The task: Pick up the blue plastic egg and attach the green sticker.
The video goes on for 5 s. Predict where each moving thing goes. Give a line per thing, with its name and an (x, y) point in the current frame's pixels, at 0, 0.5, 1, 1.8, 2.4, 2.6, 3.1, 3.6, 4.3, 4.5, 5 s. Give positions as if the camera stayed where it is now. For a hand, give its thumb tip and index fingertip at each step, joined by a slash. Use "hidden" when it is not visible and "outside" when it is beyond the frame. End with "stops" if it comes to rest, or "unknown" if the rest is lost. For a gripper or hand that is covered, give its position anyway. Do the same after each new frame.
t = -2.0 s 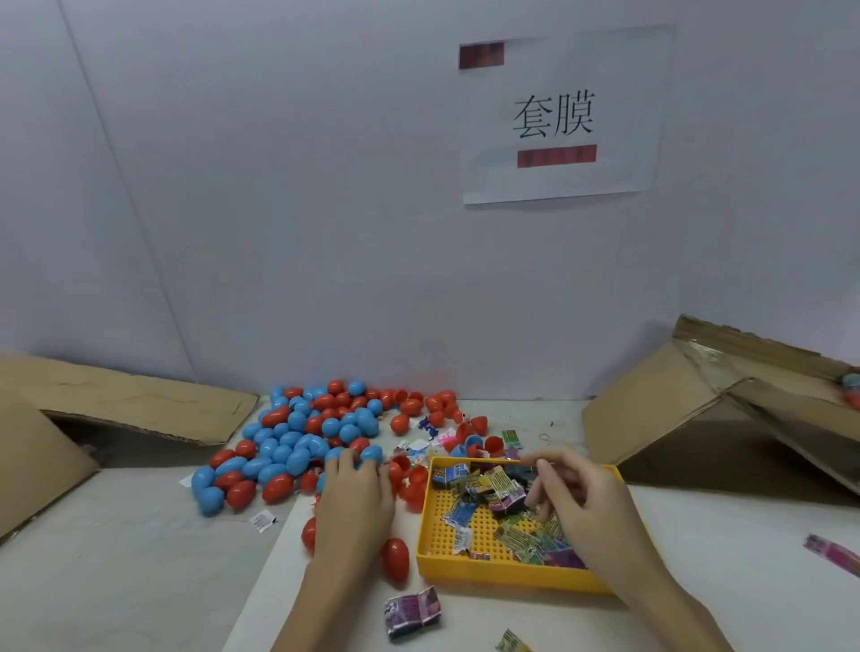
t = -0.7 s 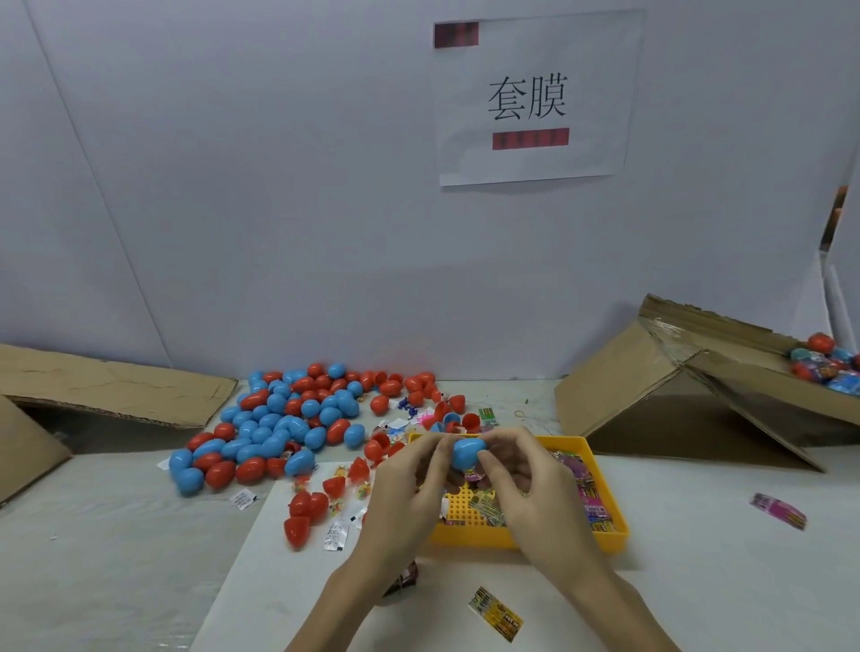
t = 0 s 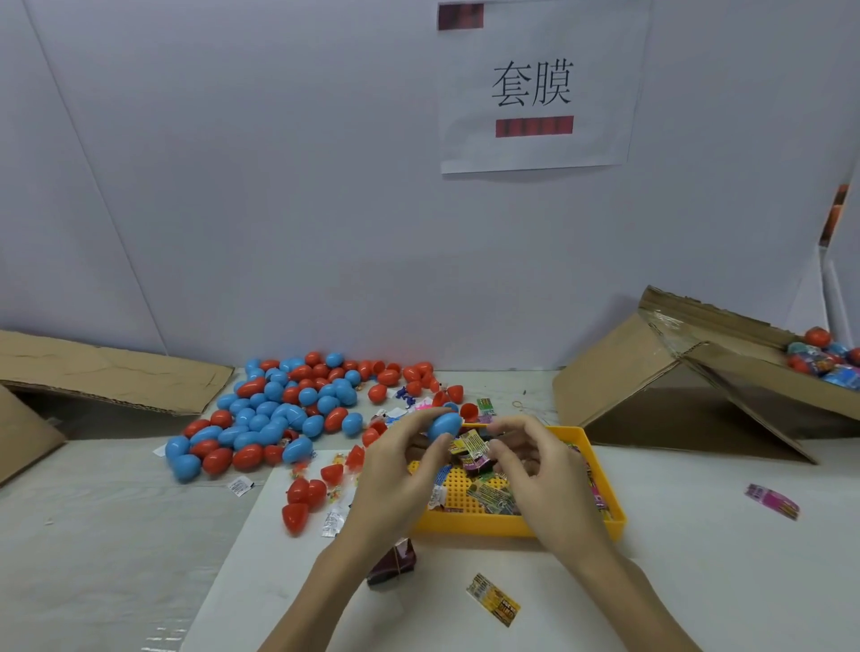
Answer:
blue plastic egg: (445, 426) (426, 424) (435, 435) (466, 449) (459, 448) (461, 447) (467, 452) (463, 449) (461, 446) (465, 442) (474, 437)
green sticker sleeve: hidden (488, 486) (490, 469) (488, 448) (488, 454) (495, 453) (493, 453) (475, 453) (471, 446) (475, 445) (482, 448)
left hand: (448, 437)/(450, 407) (429, 432)/(426, 401) (438, 438)/(438, 410) (468, 455)/(468, 430) (463, 452)/(463, 427) (464, 451)/(464, 427) (467, 454)/(472, 430) (468, 455)/(468, 432) (474, 461)/(465, 415) (473, 459)/(467, 418) (463, 450)/(468, 402)
right hand: (490, 443)/(488, 433) (481, 494)/(489, 475) (493, 463)/(486, 466) (490, 437)/(487, 445) (494, 433)/(484, 449) (496, 435)/(491, 451) (501, 429)/(492, 461) (479, 447)/(475, 435) (475, 444)/(474, 427) (479, 440)/(476, 425) (485, 433)/(466, 433)

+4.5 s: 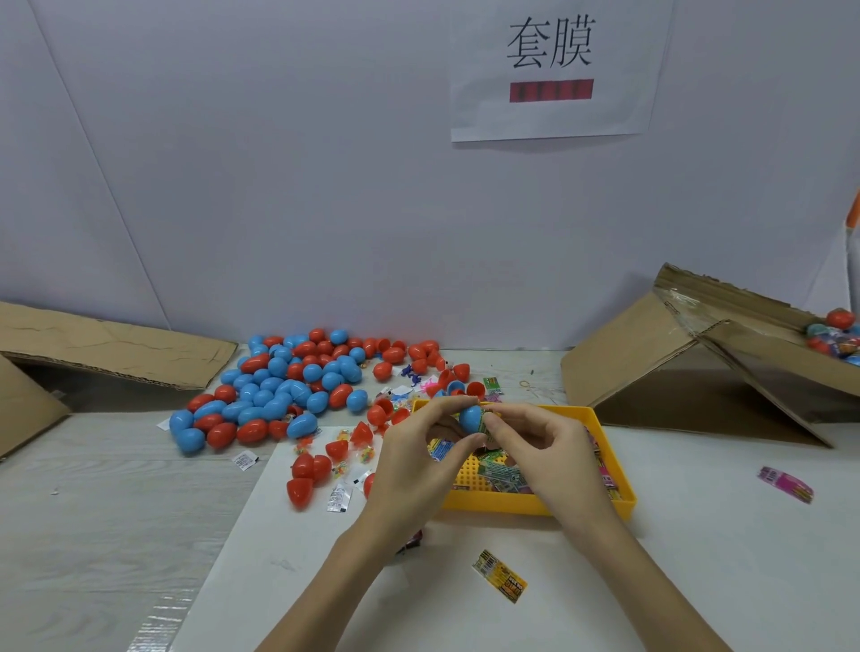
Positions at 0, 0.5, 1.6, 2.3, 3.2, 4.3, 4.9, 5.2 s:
blue plastic egg: (473, 419) (483, 415) (491, 424) (488, 434) (811, 327) stops
green sticker sleeve: (484, 422) (491, 425) (490, 418) (495, 434) (818, 329) stops
blue plastic egg: (301, 426) (301, 426) (301, 426) (301, 426) (301, 426) (375, 412) (472, 422) (614, 604)
left hand: (481, 436)/(476, 395) (472, 427)/(478, 378) (486, 427)/(491, 392) (481, 452)/(487, 414) (455, 440)/(445, 419) (388, 423)/(379, 382) (472, 440)/(469, 399) (463, 433)/(479, 407)
right hand: (488, 417)/(485, 402) (495, 410)/(475, 410) (498, 406)/(472, 412) (466, 435)/(483, 414) (577, 354)/(560, 351) (507, 408)/(487, 414) (481, 420)/(470, 416) (479, 430)/(466, 420)

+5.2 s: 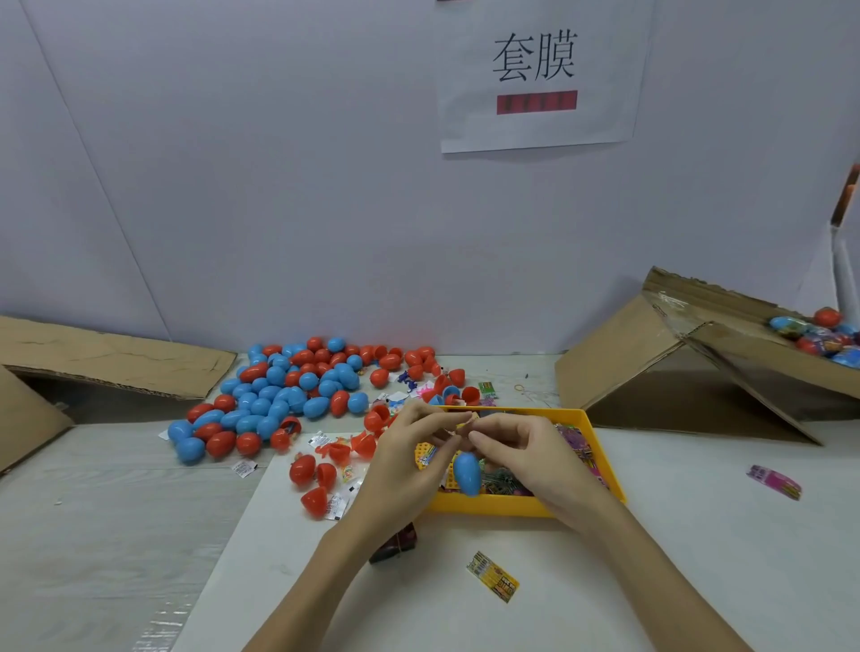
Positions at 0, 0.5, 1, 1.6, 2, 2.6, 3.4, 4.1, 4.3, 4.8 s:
blue plastic egg: (468, 473) (468, 473) (468, 473) (468, 473) (561, 531) (505, 479) (453, 453) (466, 426) (459, 426) (447, 414)
left hand: (456, 437)/(471, 411) (544, 520)/(518, 493) (586, 584)/(571, 550) (539, 504)/(524, 491) (579, 546)/(552, 520) (527, 476)/(505, 469) (459, 449)/(452, 438) (465, 433)/(470, 403) (473, 431)/(463, 405) (454, 416)/(453, 394)
right hand: (471, 434)/(459, 424) (495, 422)/(477, 426) (519, 401)/(500, 404) (529, 399)/(506, 398) (550, 393)/(523, 397) (535, 396)/(509, 402) (477, 442)/(464, 431) (460, 445)/(481, 422) (458, 449)/(470, 416) (465, 433)/(471, 399)

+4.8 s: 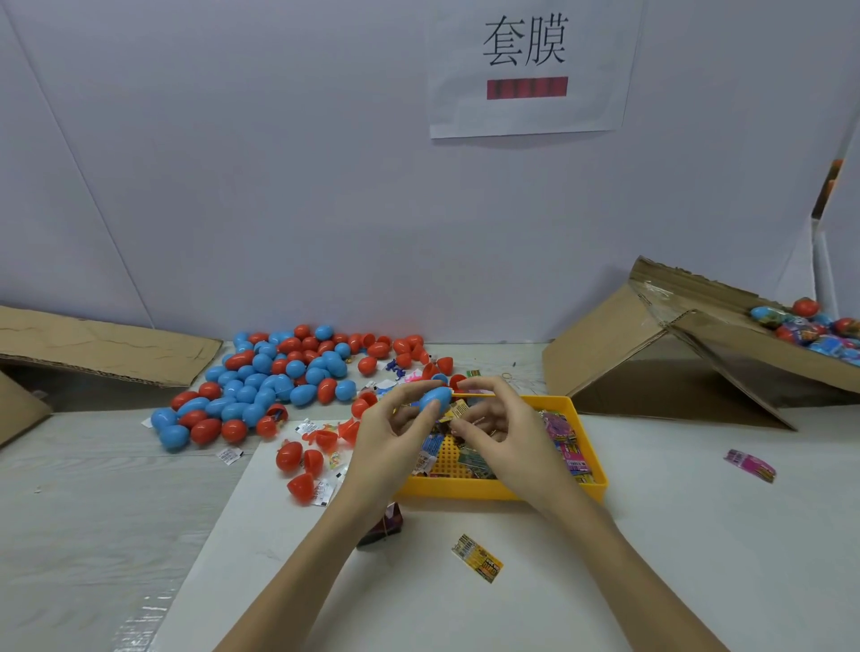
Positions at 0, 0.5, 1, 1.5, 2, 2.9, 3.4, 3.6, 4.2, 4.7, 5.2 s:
blue plastic egg: (434, 401) (411, 402) (411, 415) (415, 407) (417, 414) (418, 411) (421, 419) (425, 412) (441, 413) (445, 417) (446, 410)
left hand: (440, 402)/(440, 381) (408, 399)/(416, 382) (414, 432)/(436, 428) (422, 421)/(442, 410) (455, 431)/(448, 413) (457, 441)/(449, 429) (452, 426)/(449, 419) (447, 419)/(451, 400) (447, 423)/(442, 394) (449, 428)/(451, 389) (450, 419)/(445, 389)
right hand: (451, 419)/(458, 385) (464, 431)/(457, 417) (462, 422)/(457, 420) (485, 411)/(470, 402) (468, 417)/(457, 391) (463, 418)/(463, 411) (462, 417)/(456, 420) (473, 401)/(467, 421) (478, 397)/(468, 428) (467, 401)/(463, 432) (463, 410)/(457, 399)

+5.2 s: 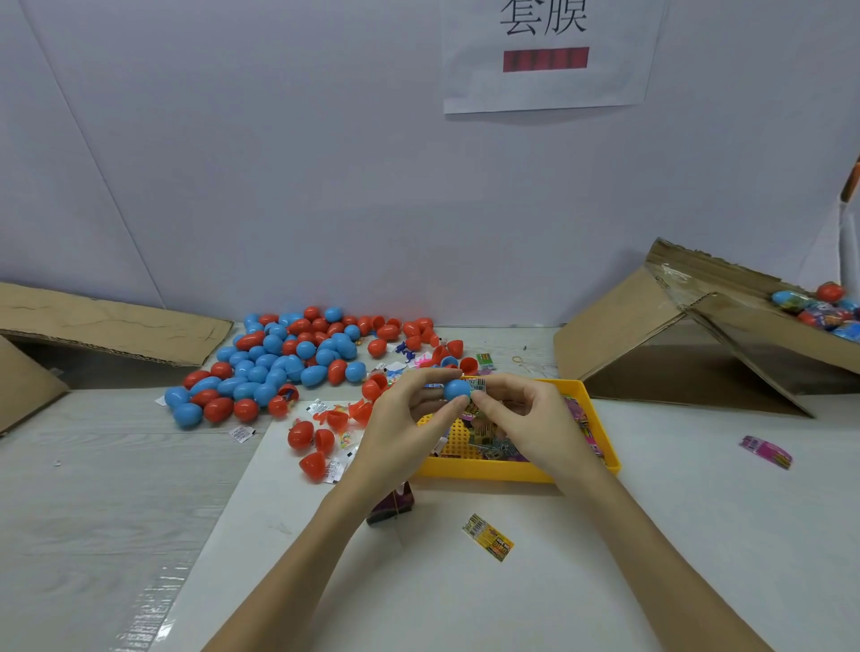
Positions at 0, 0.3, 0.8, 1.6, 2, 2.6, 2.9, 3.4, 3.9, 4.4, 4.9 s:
blue plastic egg: (458, 391) (455, 390) (456, 389) (462, 383) (464, 390) (464, 395) (468, 396) (465, 392) (464, 392) (650, 263) (789, 299)
green sticker sleeve: (478, 402) (479, 399) (476, 397) (470, 395) (468, 394) (463, 394) (474, 398) (473, 392) (470, 390) (645, 266) (796, 300)
left hand: (462, 400)/(457, 370) (453, 395)/(451, 369) (453, 396)/(450, 365) (456, 383)/(461, 347) (450, 383)/(460, 357) (449, 384)/(458, 366) (460, 394)/(461, 368) (460, 391)/(455, 366) (467, 401)/(460, 371) (444, 399)/(440, 376) (447, 409)/(444, 393)
right hand: (475, 392)/(469, 380) (471, 391)/(473, 369) (469, 390)/(470, 371) (472, 373)/(454, 379) (471, 375)/(452, 387) (472, 379)/(451, 391) (460, 407)/(464, 372) (462, 403)/(467, 375) (470, 394)/(470, 378) (640, 276)/(604, 266) (512, 376)/(491, 378)

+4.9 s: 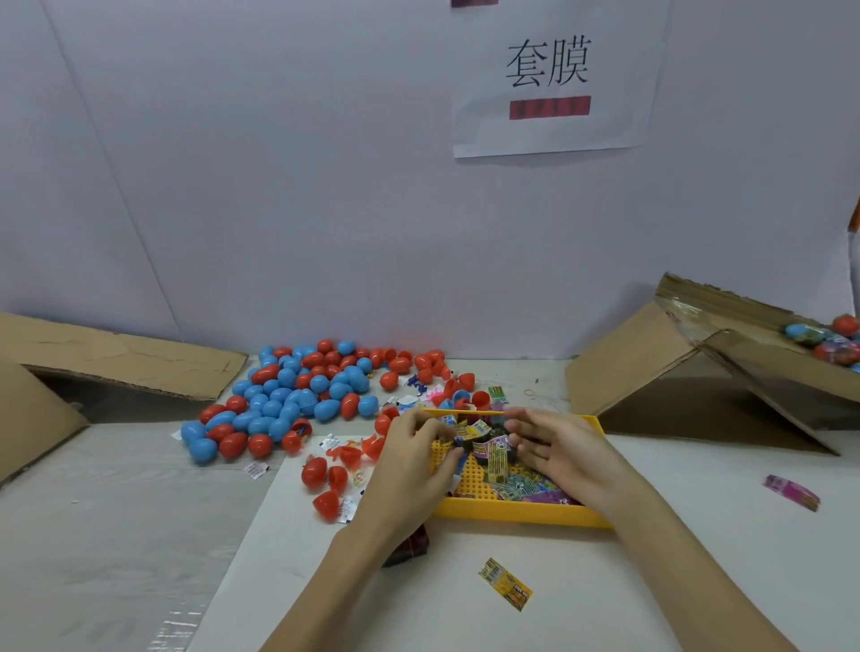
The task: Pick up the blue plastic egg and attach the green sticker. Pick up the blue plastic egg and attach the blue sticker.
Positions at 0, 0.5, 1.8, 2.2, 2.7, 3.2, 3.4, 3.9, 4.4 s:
blue plastic egg: (368, 405) hidden (487, 429) (484, 433) (432, 407) (428, 412) (431, 413) (442, 417) (458, 425)
blue sticker sleeve: (460, 461) (460, 461) (460, 461) (460, 461) (460, 461) (454, 464) (454, 466) (478, 439) (487, 435)
left hand: (461, 447)/(458, 430) (368, 389)/(369, 395) (478, 434)/(482, 402) (477, 436)/(479, 408) (427, 404)/(434, 399) (425, 407)/(428, 404) (427, 409)/(429, 404) (439, 413)/(441, 407) (460, 429)/(454, 406)
right hand: (526, 412)/(505, 414) (523, 413)/(504, 417) (503, 423)/(493, 421) (494, 427)/(487, 413) (465, 461)/(450, 454) (459, 461)/(452, 461) (458, 467)/(451, 470) (485, 444)/(479, 430) (495, 429)/(494, 423)

